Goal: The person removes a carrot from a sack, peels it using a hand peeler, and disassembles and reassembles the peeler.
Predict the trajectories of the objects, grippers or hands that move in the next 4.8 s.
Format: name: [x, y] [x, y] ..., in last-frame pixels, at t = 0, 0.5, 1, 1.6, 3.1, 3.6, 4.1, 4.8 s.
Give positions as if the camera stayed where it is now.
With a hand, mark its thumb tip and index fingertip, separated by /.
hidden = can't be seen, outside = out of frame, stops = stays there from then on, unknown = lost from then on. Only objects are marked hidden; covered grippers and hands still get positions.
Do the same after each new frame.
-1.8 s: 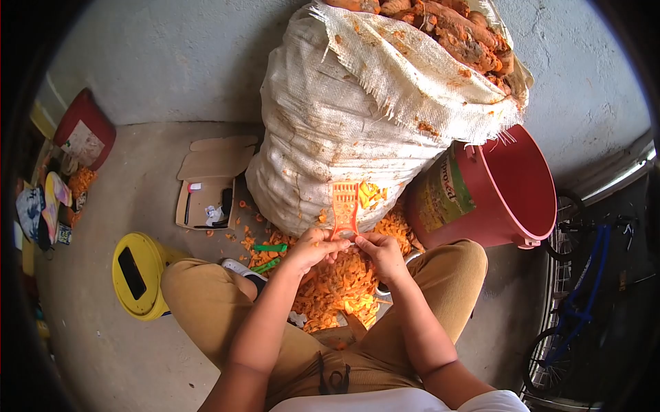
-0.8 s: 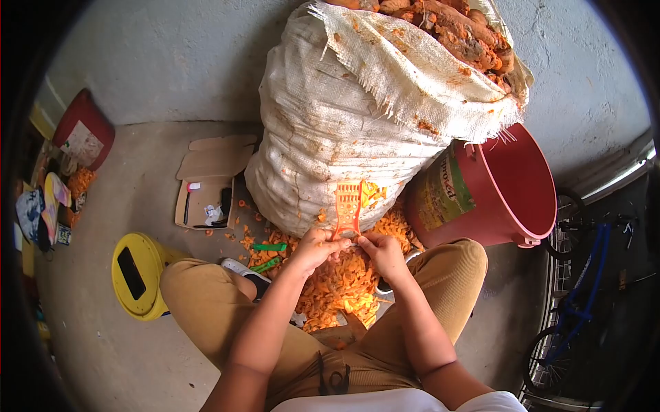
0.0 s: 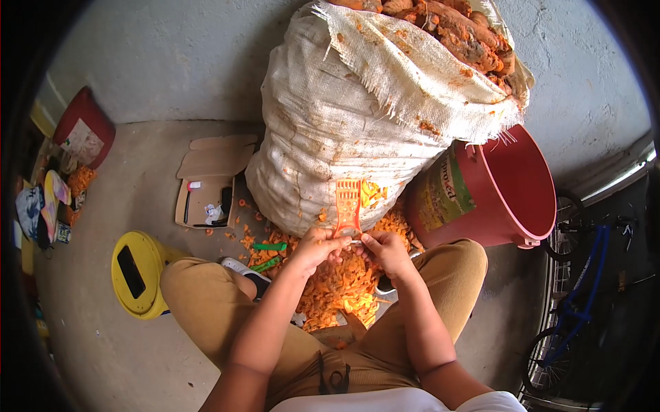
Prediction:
orange plastic peeler: [348, 204] [348, 204] [364, 219] [377, 224] [385, 207] [397, 216] [404, 215] [421, 208]
large carrot: hidden hidden hidden [301, 279] [324, 270] [343, 253] [349, 271] [341, 267]
metal peeler blade: [352, 242] [351, 241] [353, 254] [359, 249] [362, 223] [378, 244] [379, 246] hidden
left hand: [349, 239]/[347, 246] [349, 237]/[348, 244] [356, 254]/[351, 258] [305, 271]/[294, 273] [327, 261]/[320, 263] [350, 249]/[356, 244] [359, 291]/[358, 258] [348, 289]/[345, 256]
right hand: [363, 235]/[356, 245] [363, 236]/[360, 247] [373, 225]/[369, 221] [375, 225]/[381, 217] [385, 207]/[383, 202] [400, 212]/[394, 210] [405, 214]/[399, 218] [424, 208]/[418, 214]

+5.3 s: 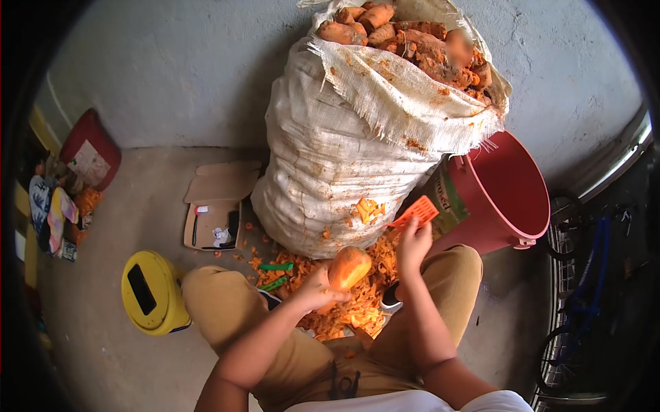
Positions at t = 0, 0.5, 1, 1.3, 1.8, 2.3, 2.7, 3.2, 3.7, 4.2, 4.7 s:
orange plastic peeler: [412, 216] [364, 238] [373, 237] [427, 216] [392, 223] [359, 245] [399, 219] [422, 212] [415, 216] [416, 215] [425, 218]
metal peeler blade: hidden [346, 267] [350, 263] [401, 227] [365, 245] [341, 272] [370, 250] [399, 228] [389, 244] [394, 241] [408, 231]
left hand: [353, 298]/[349, 265] [350, 289]/[341, 254] [348, 287]/[346, 259] [342, 288]/[340, 261] [350, 285]/[346, 256] [351, 291]/[340, 255] [349, 287]/[339, 259] [349, 295]/[338, 263] [353, 297]/[343, 267] [349, 299]/[339, 266] [345, 300]/[331, 272]
right hand: [414, 216]/[412, 221] [359, 240]/[360, 238] [367, 237]/[367, 236] [421, 213]/[420, 214] [391, 220]/[389, 222] [359, 242]/[362, 237] [397, 219]/[395, 218] [420, 209]/[416, 211] [414, 214]/[410, 215] [417, 210]/[412, 212] [430, 210]/[424, 213]

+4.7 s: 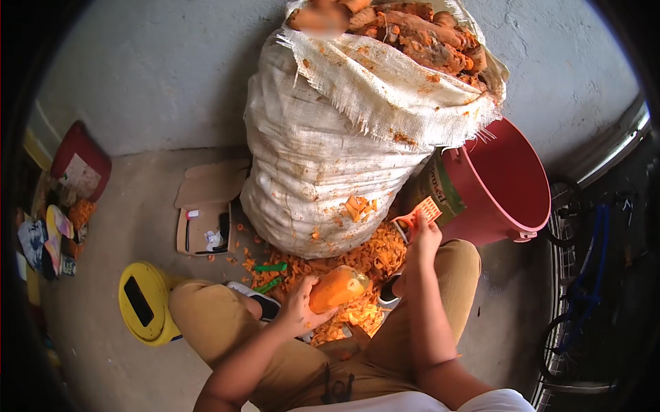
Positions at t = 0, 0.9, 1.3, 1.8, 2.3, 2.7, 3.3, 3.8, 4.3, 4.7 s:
orange plastic peeler: [418, 216] [367, 241] [367, 240] [362, 231] [344, 246] [382, 220] [365, 233] [347, 243] [371, 230] [408, 217]
large carrot: [337, 289] [338, 276] [339, 279] [323, 269] [325, 275] [331, 271] [326, 270] [325, 275] [336, 276] [333, 274]
metal peeler blade: [400, 232] hidden hidden [342, 261] [327, 274] stops
left hand: [335, 309]/[319, 280] [340, 298]/[323, 270] [343, 309]/[327, 271] [336, 291]/[323, 264] [337, 292]/[326, 269] [337, 291]/[326, 265] [335, 291]/[324, 266] [336, 293]/[326, 268] [342, 296]/[331, 274] [339, 296]/[328, 268]
right hand: [423, 208]/[416, 212] [370, 234]/[364, 235] [371, 231]/[362, 234] [354, 238]/[359, 230] [339, 253]/[350, 242] [372, 229]/[380, 219] [357, 237]/[365, 228] [341, 251]/[350, 241] [365, 234]/[372, 235] [400, 219]/[400, 221]

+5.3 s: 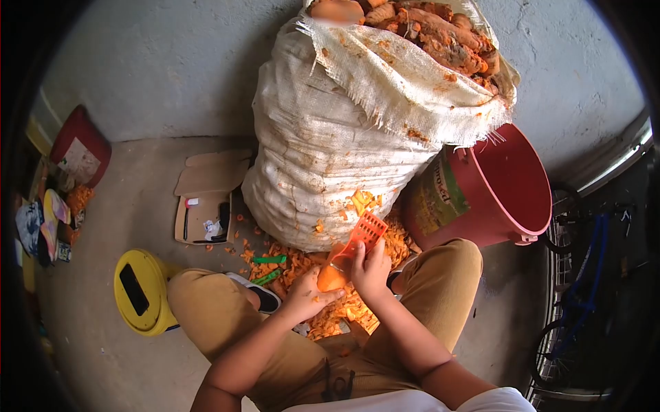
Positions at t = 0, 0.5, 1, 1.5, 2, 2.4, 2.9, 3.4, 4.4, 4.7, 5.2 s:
orange plastic peeler: [361, 239] [362, 240] [407, 214] [390, 223] [354, 234] [342, 239] [348, 237] [374, 226] [357, 257] [358, 248] [348, 235]
large carrot: [333, 272] [333, 265] [344, 273] [334, 262] [329, 270] [326, 279] [325, 277] [330, 263] [332, 274] [331, 287] [331, 287]
metal peeler blade: [338, 269] [337, 269] [347, 281] [336, 269] [338, 274] [337, 276] [340, 275] [337, 266] [341, 269] [337, 266] hidden
left hand: [344, 293]/[334, 277] [341, 287]/[331, 273] [345, 298]/[337, 277] [341, 284]/[329, 266] [338, 280]/[333, 264] [340, 281]/[333, 273] [337, 279]/[334, 268] [327, 261]/[327, 254] [330, 264]/[328, 264] [331, 261]/[330, 261] [336, 247]/[334, 246]
right hand: [358, 244]/[368, 244] [356, 247]/[368, 243] [403, 218]/[409, 223] [389, 225]/[389, 217] [352, 237]/[356, 234] [339, 245]/[349, 243] [347, 242]/[353, 240] [371, 230]/[370, 223] [360, 254]/[353, 257] [359, 249]/[355, 251] [350, 243]/[348, 245]

